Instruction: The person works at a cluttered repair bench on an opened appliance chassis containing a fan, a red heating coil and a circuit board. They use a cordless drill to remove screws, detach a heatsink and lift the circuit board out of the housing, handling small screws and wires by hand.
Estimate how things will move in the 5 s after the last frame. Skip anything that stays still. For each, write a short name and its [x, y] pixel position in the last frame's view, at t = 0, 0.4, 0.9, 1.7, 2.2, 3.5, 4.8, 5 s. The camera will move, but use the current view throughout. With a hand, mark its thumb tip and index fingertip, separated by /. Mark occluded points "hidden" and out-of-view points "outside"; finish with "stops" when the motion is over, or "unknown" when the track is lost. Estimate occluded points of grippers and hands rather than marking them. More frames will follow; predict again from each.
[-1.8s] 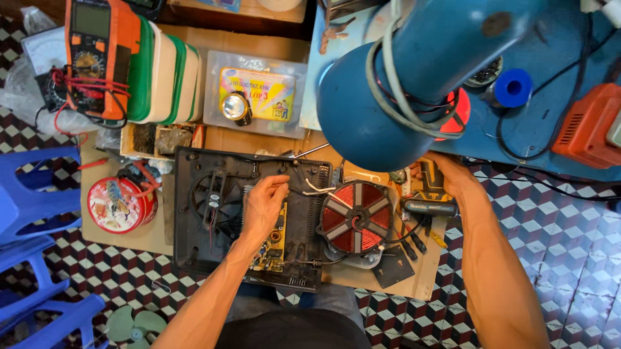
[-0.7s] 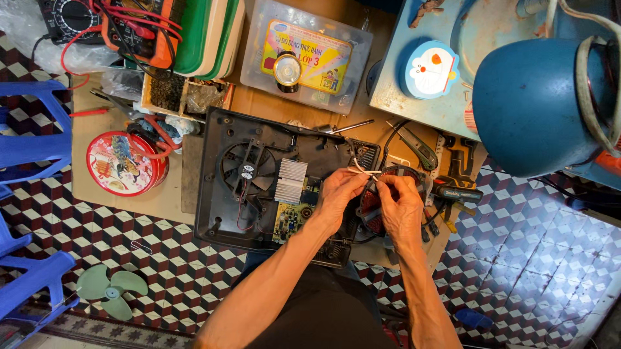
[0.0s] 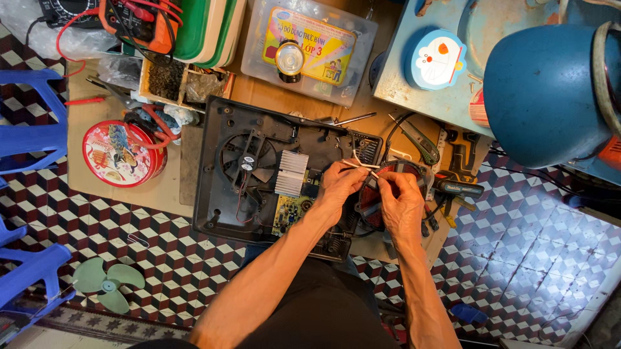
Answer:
pair of white coil wires: [365, 166] [364, 165] [367, 166] [368, 166] [368, 166] [365, 163] [373, 157] [373, 157]
left hand: [363, 168]/[358, 164] [366, 169]/[363, 161] [363, 164]/[365, 167] [356, 157]/[359, 158] [350, 155]/[353, 156] [343, 192]/[342, 181] [276, 233]/[276, 226] [281, 233]/[278, 230]
right hand: [381, 180]/[384, 177] [382, 178]/[385, 177] [383, 177]/[385, 176] [384, 176]/[385, 176] [384, 176]/[386, 176] [386, 171]/[387, 171] [327, 243]/[324, 230] [337, 254]/[338, 238]

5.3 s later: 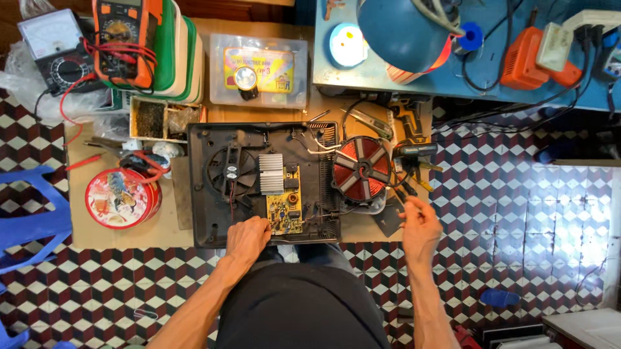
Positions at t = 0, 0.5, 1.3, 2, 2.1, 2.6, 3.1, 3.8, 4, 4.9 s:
yellow and black cordless drill: [414, 144] [415, 135] [470, 199] [345, 297] [340, 286] [341, 283] [339, 283] [333, 280] stops
left hand: [269, 232]/[266, 232] [272, 219]/[271, 218] [271, 222]/[268, 222] [267, 226]/[270, 223] [267, 224]/[272, 221] [267, 222]/[270, 222] stops
right hand: [407, 201]/[406, 196] [401, 108]/[420, 102] [438, 225]/[450, 222] [317, 304]/[337, 292] [311, 295]/[328, 286] [312, 287]/[325, 285] [311, 286]/[322, 288] [306, 286]/[314, 288] stops

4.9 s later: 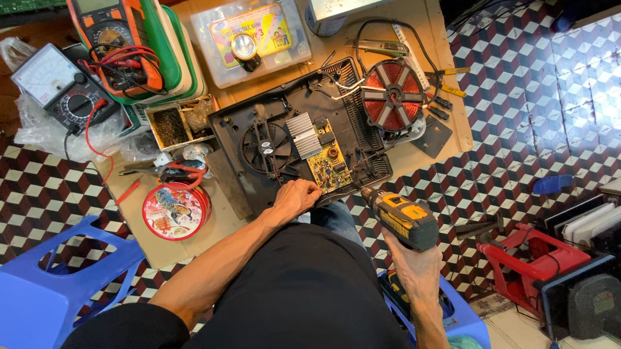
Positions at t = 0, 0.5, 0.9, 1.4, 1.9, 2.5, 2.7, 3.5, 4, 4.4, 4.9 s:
yellow and black cordless drill: [405, 220] [404, 221] [403, 221] [403, 221] [401, 219] [389, 207] [386, 205] [391, 211] [409, 229] [376, 237] [359, 229]
left hand: [317, 192]/[318, 192] [317, 192]/[317, 192] [316, 191]/[316, 191] [320, 191]/[316, 197] [324, 207]/[316, 198] [314, 205]/[313, 203] [317, 206]/[312, 203] [346, 182]/[347, 178] [352, 182]/[346, 179] [301, 188]/[299, 184] [306, 200]/[309, 191]
right hand: [386, 233]/[395, 230] [385, 235]/[394, 232] [385, 234]/[392, 233] [384, 235]/[391, 232] [383, 233]/[389, 235] [372, 226]/[379, 219] [369, 223]/[375, 217] [371, 225]/[375, 218] [385, 243]/[389, 236] [360, 254]/[362, 247] [343, 246]/[348, 249]

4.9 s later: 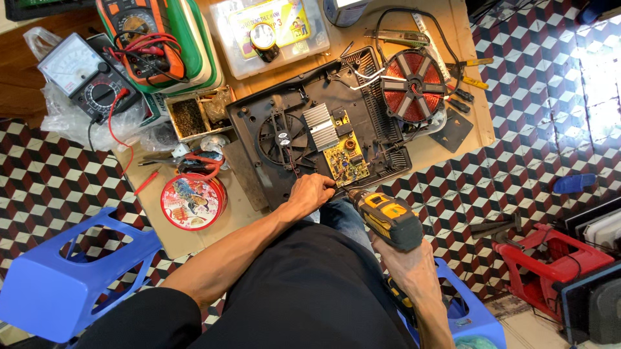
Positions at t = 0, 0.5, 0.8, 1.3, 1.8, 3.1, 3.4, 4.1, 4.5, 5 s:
yellow and black cordless drill: [389, 219] [382, 216] [371, 218] [370, 219] [366, 221] [414, 237] [426, 217] [434, 188] [441, 213] [438, 260]
left hand: [330, 191]/[332, 183] [325, 192]/[332, 185] [328, 190]/[333, 184] [331, 186]/[332, 181] [329, 188]/[332, 186] [328, 150]/[327, 145] [302, 70]/[301, 72] [285, 68]/[287, 67] [315, 126]/[308, 97] [316, 142]/[308, 98]
right hand: [374, 236]/[378, 239] [368, 234]/[374, 231] [364, 234]/[377, 212] [359, 232]/[373, 213] [356, 236]/[374, 204] [393, 248]/[403, 226] [401, 236]/[404, 217] [411, 214]/[409, 201] [415, 229]/[426, 207] [409, 268]/[423, 254]

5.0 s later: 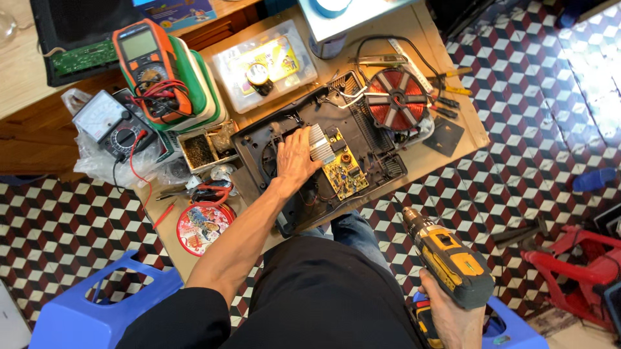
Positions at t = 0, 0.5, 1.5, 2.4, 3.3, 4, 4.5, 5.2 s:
yellow and black cordless drill: [451, 262] [459, 272] [411, 148] [368, 114] [356, 103] [373, 110] [411, 142] [427, 179]
left hand: [320, 164]/[308, 125] [323, 163]/[312, 126] [323, 158]/[311, 121] [320, 154]/[307, 117] [319, 154]/[304, 116] [322, 143]/[308, 116] [331, 126]/[336, 121] [280, 101]/[279, 104]
right hand: [424, 273]/[436, 258] [428, 280]/[440, 267] [394, 178]/[399, 172] [368, 148]/[374, 139] [356, 136]/[361, 126] [371, 147]/[377, 140] [399, 177]/[405, 164] [413, 207]/[419, 189]

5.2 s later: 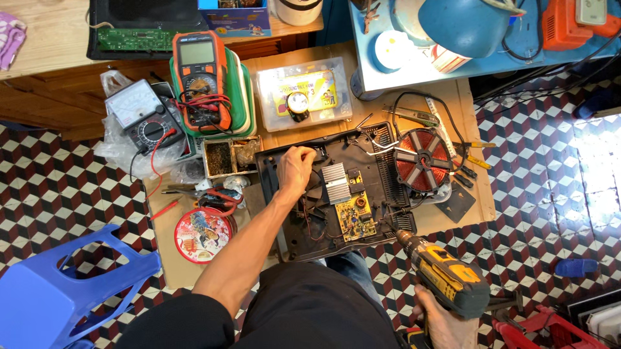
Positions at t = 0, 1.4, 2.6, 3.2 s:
yellow and black cordless drill: [447, 276] [489, 113] [479, 95] [479, 95]
yellow circuit board with silver heatsink: [349, 201] [349, 201] [353, 189] [355, 190]
left hand: [317, 148]/[315, 149] [334, 204]/[321, 171] [340, 192]/[331, 154] [343, 187]/[328, 152]
right hand: [421, 289]/[430, 270] [454, 85]/[450, 93] [441, 201]/[447, 195] [395, 225]/[395, 213]

